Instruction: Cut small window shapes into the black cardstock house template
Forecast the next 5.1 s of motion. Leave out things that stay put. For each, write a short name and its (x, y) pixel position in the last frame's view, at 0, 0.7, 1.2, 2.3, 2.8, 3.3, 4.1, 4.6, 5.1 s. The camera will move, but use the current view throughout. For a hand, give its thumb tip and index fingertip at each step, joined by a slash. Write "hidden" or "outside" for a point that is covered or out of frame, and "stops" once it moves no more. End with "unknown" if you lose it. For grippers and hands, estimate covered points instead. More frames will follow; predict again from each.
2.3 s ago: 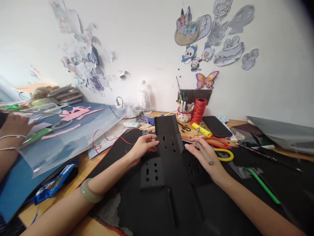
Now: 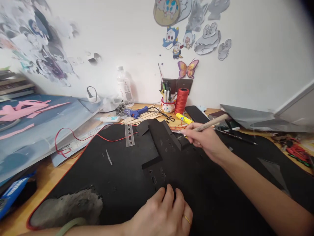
black cardstock house template: (176, 165) (166, 158) stops
craft knife with beige handle: (205, 127) (188, 145) (190, 143) (189, 144) (188, 145) (187, 145) (190, 147) stops
left hand: (185, 215)/(184, 202) (181, 194)/(176, 173) (174, 190)/(176, 175) (175, 192)/(177, 175) stops
right hand: (186, 127)/(191, 132) (170, 151)/(176, 152) (171, 150)/(178, 149) (166, 150)/(175, 155) (168, 151)/(176, 156) (168, 151)/(175, 156) (168, 152)/(176, 157) stops

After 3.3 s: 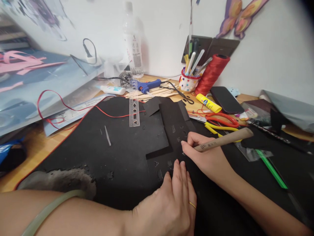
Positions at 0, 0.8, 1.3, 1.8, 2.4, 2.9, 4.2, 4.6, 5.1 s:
black cardstock house template: (178, 151) (178, 152) (178, 152) (178, 152) (179, 151) (179, 152) (190, 161) stops
craft knife with beige handle: (218, 142) (222, 145) (223, 145) (223, 145) (221, 145) (219, 146) (227, 145) stops
left hand: (191, 204)/(194, 176) (192, 202)/(193, 175) (191, 204)/(192, 175) (191, 203)/(193, 175) (191, 203)/(192, 175) (192, 202)/(193, 175) (183, 199)/(186, 180) (184, 201)/(186, 182) (185, 202)/(185, 182)
right hand: (184, 143)/(195, 152) (185, 144)/(197, 153) (186, 146)/(197, 154) (186, 147)/(197, 155) (186, 148)/(198, 155) (185, 149)/(198, 155) (194, 148)/(204, 153) (190, 147)/(201, 152) (187, 144)/(201, 153)

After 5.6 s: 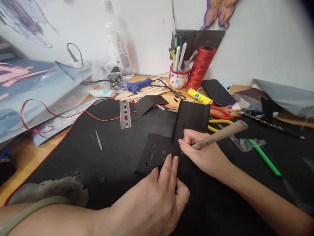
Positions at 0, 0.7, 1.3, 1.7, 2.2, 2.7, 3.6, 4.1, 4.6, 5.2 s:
black cardstock house template: (182, 159) (181, 160) (181, 160) (192, 166) (177, 157) (190, 150) (182, 144) stops
craft knife with beige handle: (215, 138) (215, 137) (211, 136) (245, 117) outside (290, 118) (227, 138) (226, 138) (228, 138) (229, 138)
left hand: (178, 198)/(178, 179) (178, 197)/(177, 179) (176, 197)/(178, 178) (174, 195)/(179, 178) (197, 201)/(203, 202) (225, 224)/(219, 184) (206, 200)/(194, 172) (206, 198)/(193, 170) stops
right hand: (181, 142)/(194, 149) (184, 144)/(197, 149) (183, 145)/(195, 149) (206, 121)/(224, 132) (267, 86)/(284, 109) (219, 120)/(231, 126) (193, 139)/(203, 144) stops

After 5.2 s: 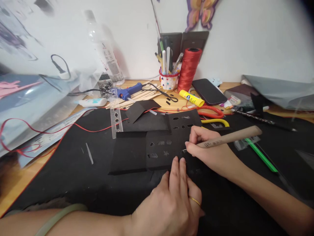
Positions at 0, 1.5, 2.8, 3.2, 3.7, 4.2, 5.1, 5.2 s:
black cardstock house template: (175, 149) (175, 149) (191, 152) (193, 153) (194, 154) (188, 152) (182, 81) (203, 73)
craft knife with beige handle: (222, 140) (222, 137) (226, 128) (225, 128) (221, 127) (225, 127) hidden hidden
left hand: (203, 205)/(189, 176) (204, 209)/(185, 175) (182, 153)/(180, 151) (185, 155)/(180, 154) (187, 157)/(180, 157) (142, 93)/(157, 79) (164, 80)/(165, 82) unknown
right hand: (189, 143)/(198, 147) (191, 145)/(198, 145) (194, 135)/(204, 137) (194, 135)/(204, 137) (193, 136)/(203, 138) (193, 131)/(203, 137) outside/(288, 62) unknown

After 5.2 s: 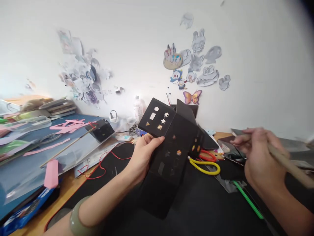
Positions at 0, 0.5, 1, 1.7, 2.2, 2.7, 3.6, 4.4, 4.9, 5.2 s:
black cardstock house template: (178, 141) (184, 148) (182, 149) (182, 204) (170, 201) (173, 195) (171, 179) stops
craft knife with beige handle: (280, 156) (244, 153) (246, 151) (273, 154) (242, 152) (200, 169) (196, 165) stops
left hand: (166, 137)/(167, 138) (173, 143)/(175, 137) (170, 142)/(172, 139) (159, 201)/(165, 206) (137, 165)/(152, 161) (179, 231)/(182, 216) (177, 204)/(178, 194) (177, 204)/(177, 194) (175, 203)/(177, 195) (174, 206)/(177, 196)
right hand: (227, 133)/(222, 132) (215, 140)/(218, 133) (217, 140)/(219, 131) (243, 127)/(229, 127) (211, 142)/(211, 146) (176, 171)/(183, 176) (176, 171)/(181, 171) stops

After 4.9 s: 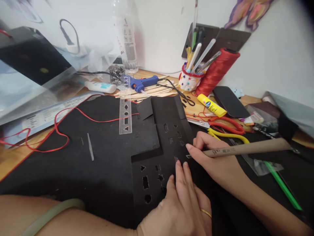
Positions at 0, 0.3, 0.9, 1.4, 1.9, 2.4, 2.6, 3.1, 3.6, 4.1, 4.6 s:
black cardstock house template: (182, 157) (182, 158) (182, 158) (182, 158) (184, 159) (187, 160) (200, 177) (195, 185) (190, 170) (192, 171) (195, 175)
craft knife with beige handle: (237, 150) (238, 151) (239, 152) (239, 150) (235, 147) (244, 141) (295, 144) (246, 158) (241, 162) (235, 161) (237, 164)
left hand: (194, 201)/(193, 182) (194, 208)/(193, 184) (193, 204)/(194, 181) (197, 205)/(195, 182) (199, 211)/(196, 182) (200, 211)/(196, 184) (200, 231)/(199, 203) (170, 165)/(184, 163) (181, 177)/(190, 165) (180, 180)/(191, 167) (181, 182)/(192, 169)
right hand: (189, 145)/(203, 155) (190, 146)/(204, 154) (193, 149)/(206, 155) (193, 152)/(208, 157) (192, 148)/(205, 156) (199, 141)/(216, 151) (220, 139)/(234, 149) (204, 164)/(218, 168) (200, 160)/(215, 169) (198, 159)/(212, 167) (202, 162)/(214, 167)

